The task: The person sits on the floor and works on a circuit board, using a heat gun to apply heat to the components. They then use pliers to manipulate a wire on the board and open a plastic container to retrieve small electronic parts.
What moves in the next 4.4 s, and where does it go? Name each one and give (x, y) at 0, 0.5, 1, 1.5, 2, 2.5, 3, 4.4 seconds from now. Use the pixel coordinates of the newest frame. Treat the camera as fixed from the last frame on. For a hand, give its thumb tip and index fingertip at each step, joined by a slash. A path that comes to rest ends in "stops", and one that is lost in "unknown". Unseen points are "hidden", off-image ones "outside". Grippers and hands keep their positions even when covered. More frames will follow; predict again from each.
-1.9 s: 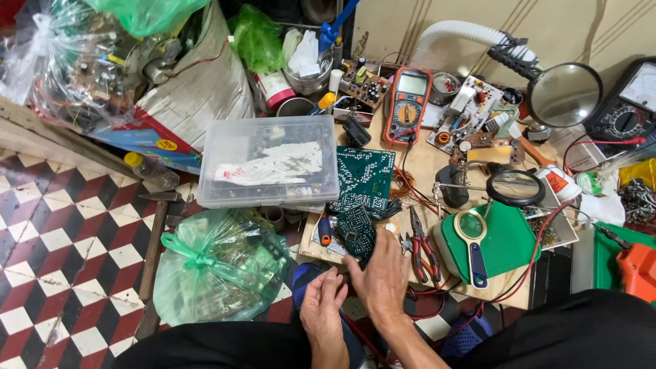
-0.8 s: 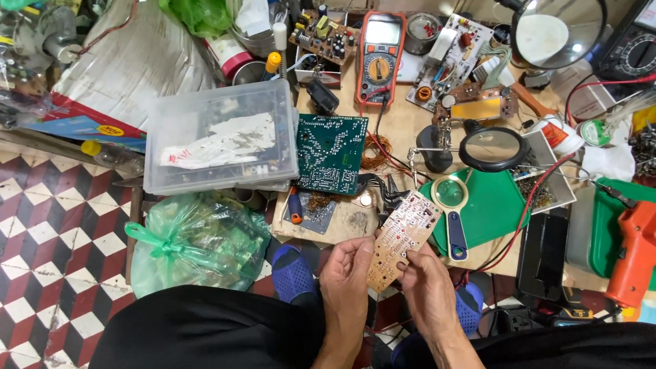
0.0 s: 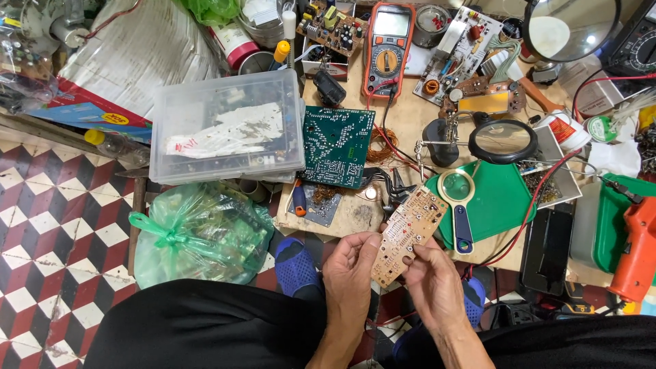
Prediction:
narrow circuit board, tan on one side and green on the other: (407, 236) (395, 230) (364, 233) (355, 232) stops
left hand: (375, 240)/(378, 236) (359, 246)/(365, 244) (336, 237)/(341, 242) (335, 242)/(334, 242) (342, 233)/(343, 233) stops
right hand: (416, 248)/(408, 217) (391, 252)/(406, 253) (390, 232)/(384, 233) (379, 229)/(368, 219) (378, 233)/(370, 222) stops

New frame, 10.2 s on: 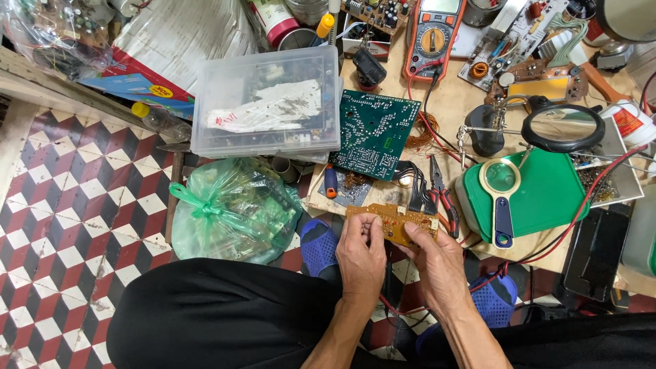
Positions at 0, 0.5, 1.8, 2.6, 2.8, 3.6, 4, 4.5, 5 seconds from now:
narrow circuit board, tan on one side and green on the other: (392, 223) (393, 223) (393, 222) (392, 222) (392, 223) (395, 221) (402, 217) (404, 214) (406, 209)
left hand: (377, 220)/(377, 222) (379, 221)/(380, 223) (387, 248)/(379, 214) (382, 240)/(379, 213) (377, 238)/(379, 210) (376, 238)/(380, 212) (381, 233)/(384, 208) (382, 229)/(387, 210) (384, 226)/(387, 207)
right hand: (409, 227)/(405, 222) (407, 227)/(403, 220) (408, 223)/(402, 217) (409, 221)/(404, 218) (409, 220)/(403, 217) (419, 214)/(403, 206) (442, 202)/(421, 194) (450, 195)/(436, 195) (456, 188)/(432, 194)

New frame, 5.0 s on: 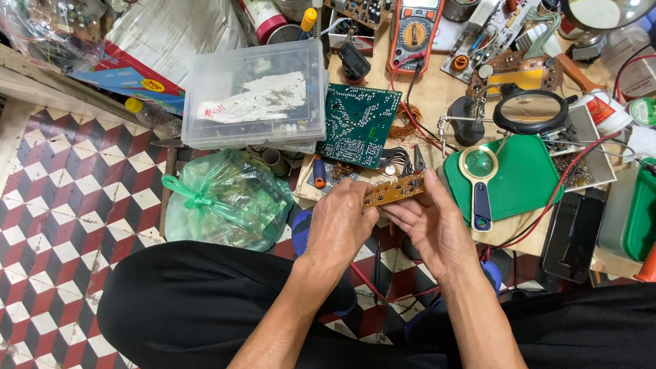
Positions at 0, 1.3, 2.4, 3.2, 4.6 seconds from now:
narrow circuit board, tan on one side and green on the other: (387, 192) (397, 203) (398, 204) (396, 202) (403, 201)
left hand: (367, 209)/(370, 191) (377, 210)/(378, 199) (380, 203)/(377, 203) (378, 206)/(378, 206) (383, 207)/(384, 206)
right hand: (430, 167)/(413, 179) (435, 200)/(426, 202) (438, 203)/(419, 202) (432, 201)/(412, 203) (436, 190)/(422, 197)

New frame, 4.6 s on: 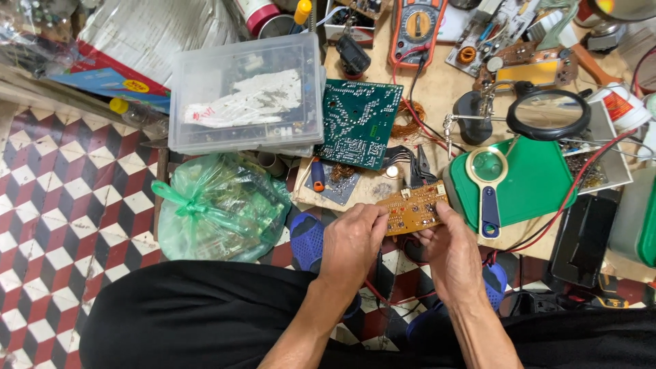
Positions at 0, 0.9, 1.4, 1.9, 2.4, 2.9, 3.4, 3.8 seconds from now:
left hand: (384, 217)/(385, 217) (400, 219)/(399, 218) (400, 220)/(400, 217) (397, 220)/(398, 219) (397, 218)/(397, 220) (392, 219)/(392, 209) (396, 234)/(388, 207) (375, 220)/(381, 200)
right hand: (440, 201)/(425, 207) (451, 199)/(434, 191) (452, 198)/(433, 196) (449, 197)/(430, 194) (443, 195)/(422, 203) (437, 195)/(420, 203) (441, 193)/(423, 196) (435, 185)/(409, 184)

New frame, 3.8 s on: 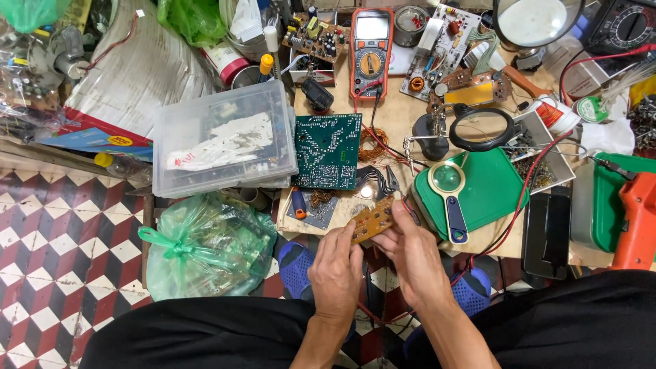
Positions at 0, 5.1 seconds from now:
orange soldering gun: (638, 217) (649, 183)
right hand: (395, 203)/(376, 205) (594, 199)/(586, 220)

